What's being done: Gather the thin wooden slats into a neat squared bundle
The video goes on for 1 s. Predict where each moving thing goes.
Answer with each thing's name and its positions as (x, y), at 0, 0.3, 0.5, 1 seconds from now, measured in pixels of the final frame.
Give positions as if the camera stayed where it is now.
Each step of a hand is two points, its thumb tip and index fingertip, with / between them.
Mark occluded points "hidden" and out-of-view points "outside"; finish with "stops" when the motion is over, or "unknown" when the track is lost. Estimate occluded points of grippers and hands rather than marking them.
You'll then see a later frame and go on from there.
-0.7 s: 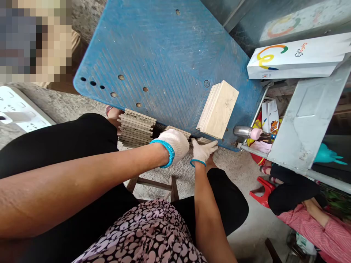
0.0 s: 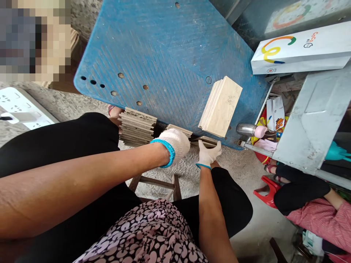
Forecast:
pale thin wooden slat with dark specks: (204, 142) (214, 152) (224, 159) (236, 155)
left hand: (180, 150)/(179, 149) (191, 154)/(192, 155) (201, 159)/(202, 159) (211, 158)/(212, 153)
right hand: (201, 140)/(220, 142) (215, 152)/(237, 155) (223, 165)/(257, 166) (222, 158)/(273, 153)

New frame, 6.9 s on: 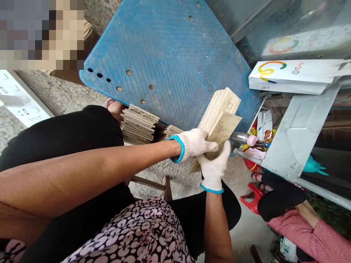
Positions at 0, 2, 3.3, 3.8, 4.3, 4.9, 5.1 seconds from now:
thin wooden slat with a dark smudge: (218, 137) (226, 118) stops
stained thin wooden slat: hidden (200, 150) (221, 171) (218, 148) (215, 122) (208, 122) (211, 120)
left hand: (216, 148)/(205, 147) (186, 160)/(187, 159) (196, 160)/(197, 157) unknown
right hand: (198, 151)/(227, 142) (207, 148)/(222, 152) unknown

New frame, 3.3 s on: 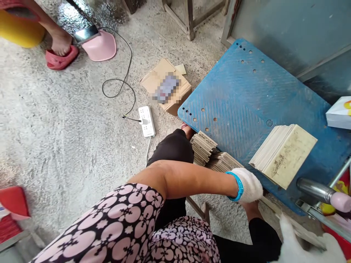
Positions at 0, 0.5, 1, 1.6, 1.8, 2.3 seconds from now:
stained thin wooden slat: (288, 223) (284, 189) (281, 157) (271, 156) (274, 154) (292, 155)

